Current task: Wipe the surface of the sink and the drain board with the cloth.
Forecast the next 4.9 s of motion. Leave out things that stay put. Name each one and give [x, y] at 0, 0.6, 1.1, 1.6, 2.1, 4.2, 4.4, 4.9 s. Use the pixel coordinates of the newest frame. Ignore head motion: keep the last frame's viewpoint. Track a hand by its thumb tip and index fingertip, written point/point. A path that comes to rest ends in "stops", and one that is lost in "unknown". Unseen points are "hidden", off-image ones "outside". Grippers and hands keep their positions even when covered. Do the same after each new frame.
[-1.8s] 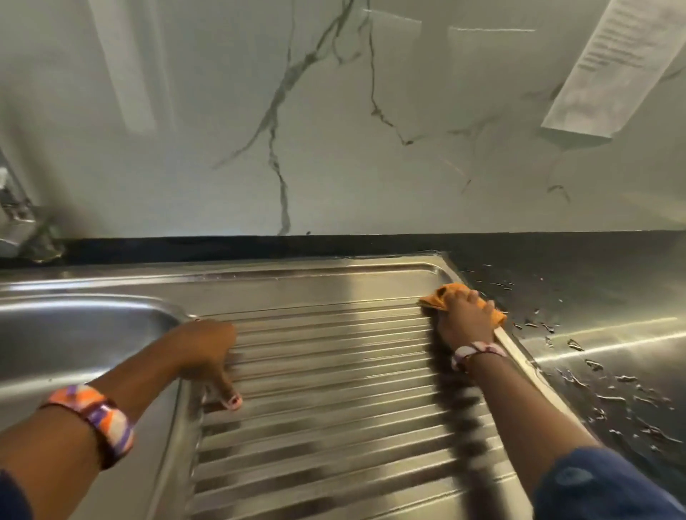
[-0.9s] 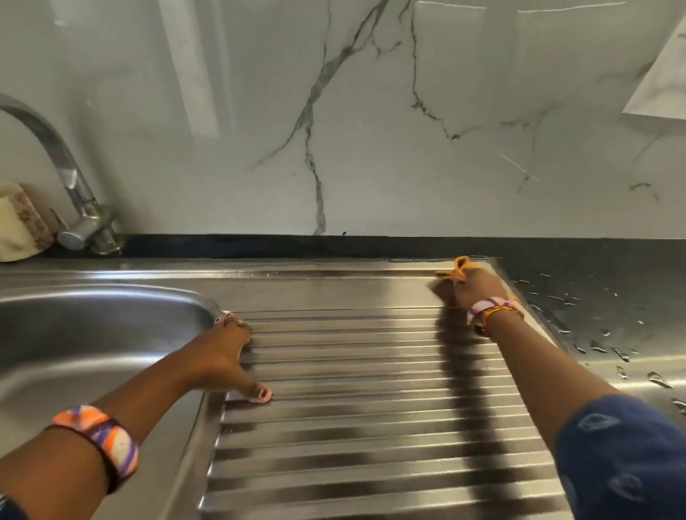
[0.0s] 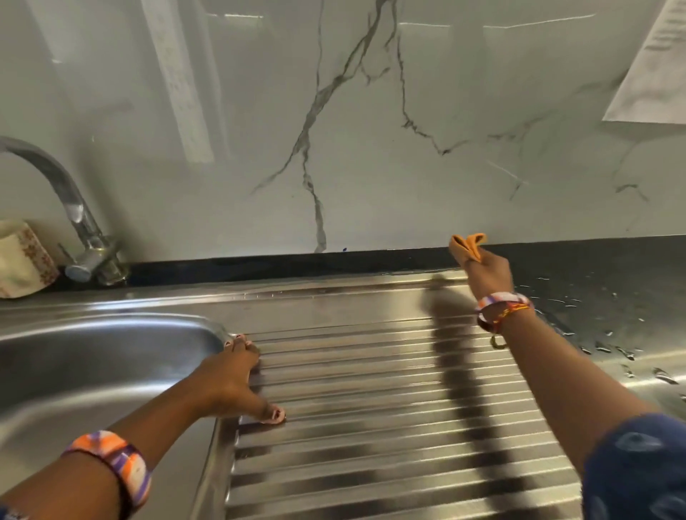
orange cloth: [469, 247] [305, 279] [446, 260] [302, 285] [205, 326] [533, 365] [530, 354] [424, 367]
left hand: [291, 413]/[268, 352] [287, 409]/[270, 352] [284, 412]/[269, 363] [236, 424]/[236, 338] [228, 462]/[205, 450] [237, 411]/[233, 402] [234, 451]/[216, 433] [229, 460]/[217, 466]
right hand: [448, 248]/[451, 259] [288, 293]/[288, 272] [437, 271]/[438, 271] [275, 296]/[283, 269] [199, 331]/[206, 317] [524, 364]/[559, 338] [486, 369]/[527, 349] [414, 380]/[426, 355]

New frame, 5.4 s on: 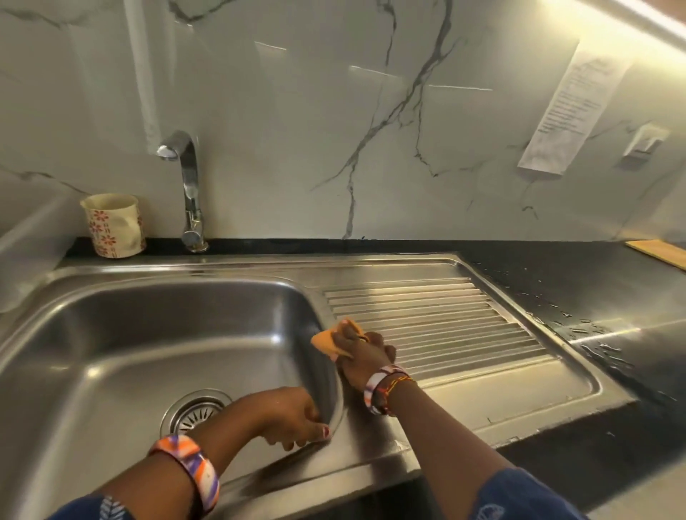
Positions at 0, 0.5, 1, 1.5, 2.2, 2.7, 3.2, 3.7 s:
orange cloth: [336, 340] [503, 309] [503, 340] [383, 369] [498, 318] [559, 360] [486, 397] [371, 420]
left hand: [330, 427]/[318, 436] [348, 406]/[328, 421] [349, 409]/[324, 425] [313, 439]/[309, 447] [367, 398]/[349, 388] [368, 397]/[346, 381] [286, 443]/[269, 456] [260, 471]/[237, 483]
right hand: [327, 352]/[323, 337] [498, 306]/[495, 310] [497, 354]/[496, 342] [383, 382]/[386, 358] [518, 323]/[506, 309] [553, 370]/[551, 358] [481, 410]/[482, 400] [372, 430]/[381, 430]

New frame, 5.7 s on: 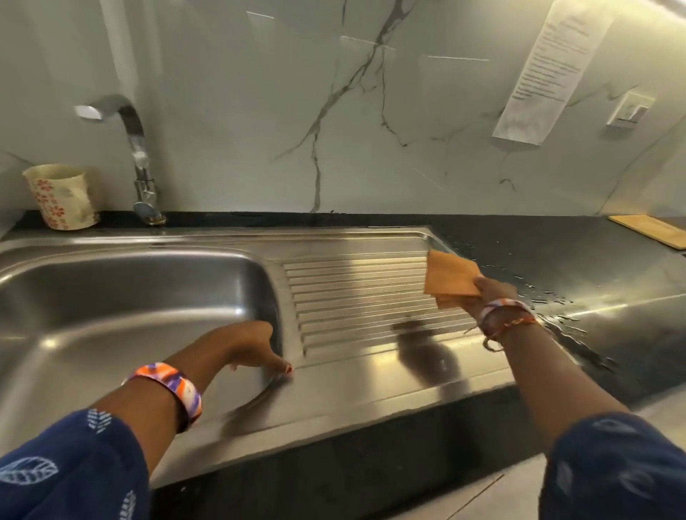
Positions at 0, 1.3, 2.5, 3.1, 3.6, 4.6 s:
orange cloth: [451, 278] [292, 326] [461, 250] [486, 285] [514, 300] [439, 243]
left hand: [291, 369]/[272, 337] [301, 362]/[297, 361] [326, 285]/[326, 284] [330, 297]/[329, 273] [327, 284]/[331, 269] [336, 292]/[340, 273]
right hand: [468, 288]/[463, 294] [300, 331]/[292, 319] [465, 261]/[461, 258] [469, 290]/[499, 290] [500, 309]/[535, 305] [428, 246]/[445, 235]

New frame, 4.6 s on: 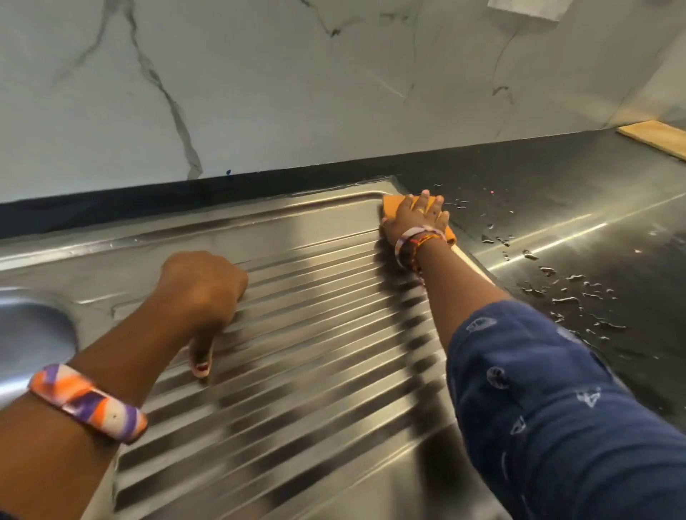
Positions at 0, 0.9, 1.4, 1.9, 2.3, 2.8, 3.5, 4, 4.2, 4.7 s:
orange cloth: [405, 209] [157, 230] [82, 307] [61, 503] outside [628, 387] [523, 473] outside hidden outside
left hand: [219, 356]/[225, 313] [120, 445]/[107, 394] [110, 422]/[79, 475] outside outside outside outside outside unknown
right hand: [387, 217]/[413, 194] [146, 250]/[129, 212] [81, 327]/[41, 310] outside/[16, 506] outside [627, 393]/[605, 357] [508, 490]/[535, 473] outside unknown

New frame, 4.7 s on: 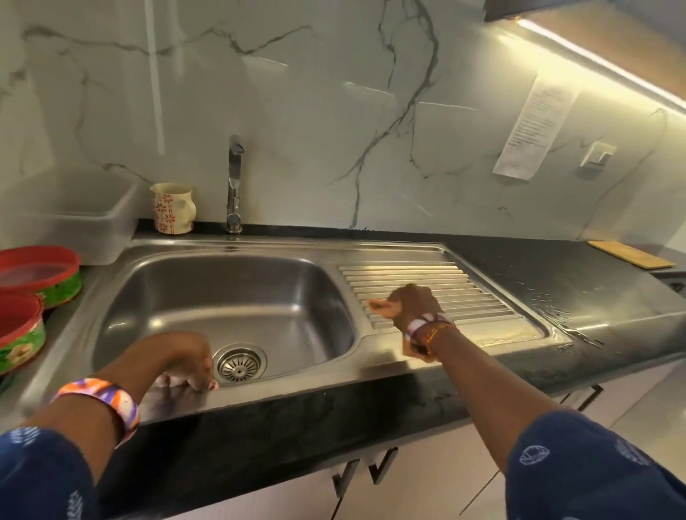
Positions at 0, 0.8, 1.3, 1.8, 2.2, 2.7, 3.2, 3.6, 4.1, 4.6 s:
orange cloth: [390, 312] [201, 352] [407, 294] [351, 332] [401, 266] [352, 263] [326, 247] [278, 246] [247, 260] [307, 306]
left hand: [208, 388]/[203, 389] [116, 361]/[119, 343] [296, 350]/[287, 356] [303, 367]/[282, 368] [322, 344]/[304, 343] [349, 301]/[337, 271] [281, 279]/[269, 257] [251, 283]/[234, 260] [200, 290]/[178, 262] [162, 348]/[120, 347]
right hand: [386, 321]/[388, 319] [212, 352]/[201, 343] [402, 294]/[416, 304] [351, 326]/[353, 333] [411, 263]/[409, 270] [350, 256]/[346, 256] [329, 239]/[330, 242] [296, 242]/[286, 238] [250, 252]/[236, 253] [312, 299]/[285, 305]

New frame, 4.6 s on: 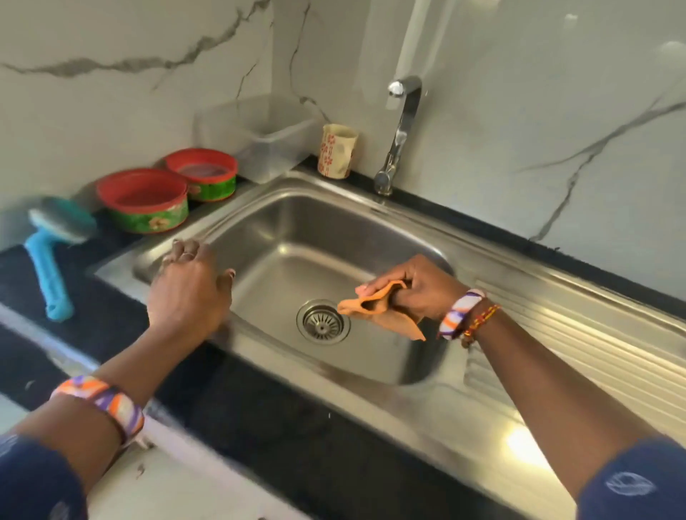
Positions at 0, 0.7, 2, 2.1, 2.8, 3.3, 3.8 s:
orange cloth: [381, 310] [352, 427] [358, 400] [342, 392] [194, 313] [201, 247] [259, 192]
left hand: [226, 274]/[202, 256] [153, 303]/[130, 276] [153, 329]/[143, 302] [155, 329]/[144, 300] [114, 300]/[120, 292] [161, 247]/[165, 247] [241, 201]/[251, 197]
right hand: [393, 304]/[355, 294] [366, 468]/[340, 455] [355, 435]/[338, 385] [343, 421]/[327, 375] [198, 319]/[177, 297] [204, 273]/[171, 267] [263, 207]/[248, 196]

